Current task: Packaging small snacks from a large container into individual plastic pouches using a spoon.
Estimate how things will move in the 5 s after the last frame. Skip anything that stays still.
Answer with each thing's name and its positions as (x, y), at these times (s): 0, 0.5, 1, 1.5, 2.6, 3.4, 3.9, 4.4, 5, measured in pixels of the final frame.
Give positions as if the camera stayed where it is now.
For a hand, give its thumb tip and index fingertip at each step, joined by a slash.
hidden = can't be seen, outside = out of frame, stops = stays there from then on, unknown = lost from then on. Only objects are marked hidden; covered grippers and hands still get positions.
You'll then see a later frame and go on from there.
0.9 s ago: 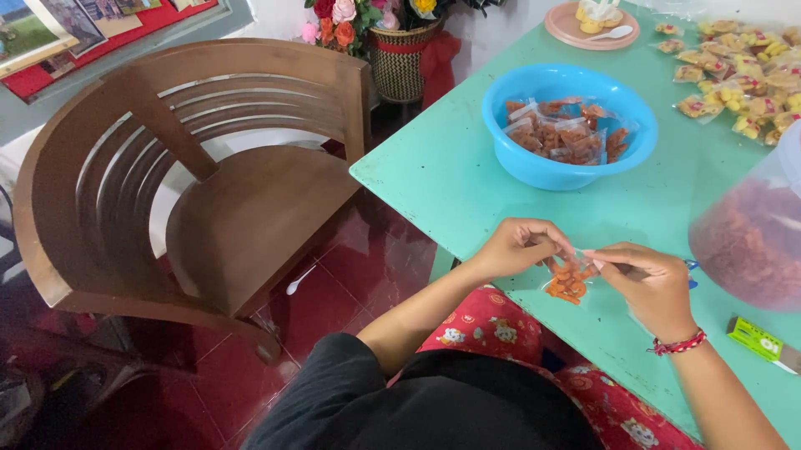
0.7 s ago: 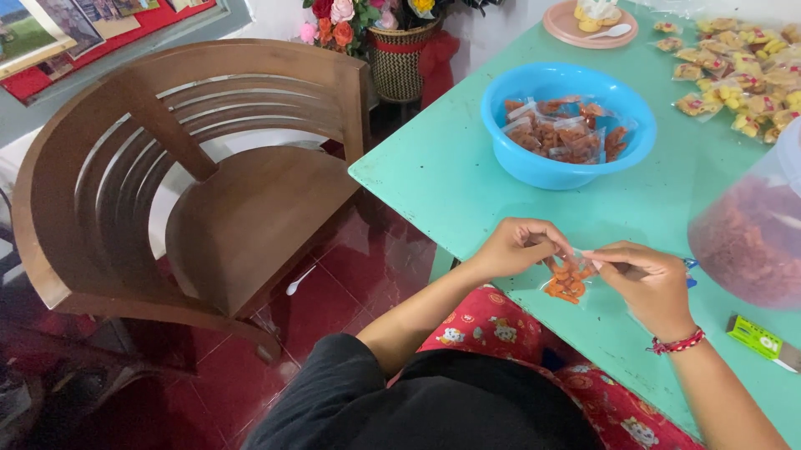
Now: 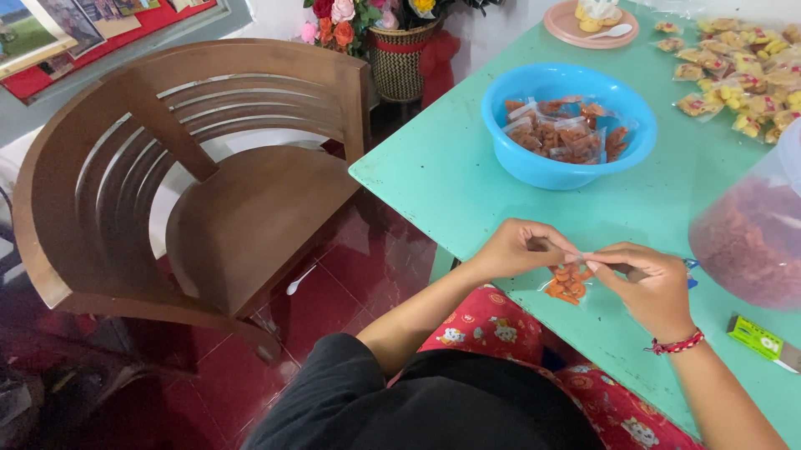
small clear pouch of orange snacks: (569, 281) (568, 278) (569, 280) (567, 281) (569, 279) (571, 278) (569, 283) (573, 281) (651, 272)
left hand: (568, 257)/(578, 253) (569, 257)/(578, 239) (570, 258)/(578, 256) (571, 257)/(578, 257) (572, 252)/(572, 256) (569, 250)/(577, 252) (570, 260)/(574, 257) (574, 257)/(578, 258) (662, 241)/(661, 247)
right hand: (591, 264)/(588, 258) (590, 262)/(587, 259) (586, 264)/(583, 252) (582, 263)/(580, 262) (586, 259)/(581, 260) (591, 259)/(587, 256) (589, 262)/(585, 261) (593, 259)/(591, 259) (678, 248)/(674, 245)

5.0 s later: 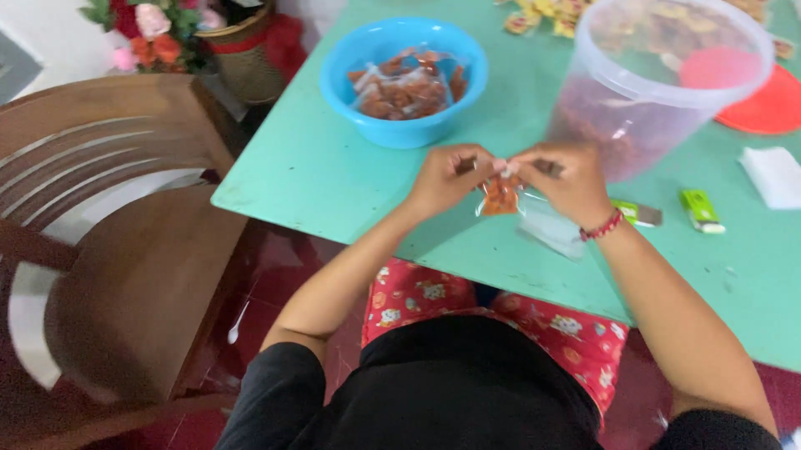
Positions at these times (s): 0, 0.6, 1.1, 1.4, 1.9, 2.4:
small clear pouch of orange snacks: (501, 194) (536, 185) (533, 177) (529, 177) stops
left hand: (498, 164)/(500, 169) (530, 164)/(539, 158) (525, 159)/(532, 148) (516, 158)/(527, 151) (525, 160)/(529, 152) (524, 159)/(521, 157)
right hand: (514, 165)/(509, 163) (552, 161)/(548, 155) (552, 159)/(551, 149) (547, 162)/(546, 153) (544, 162)/(546, 154) (542, 162)/(540, 159)

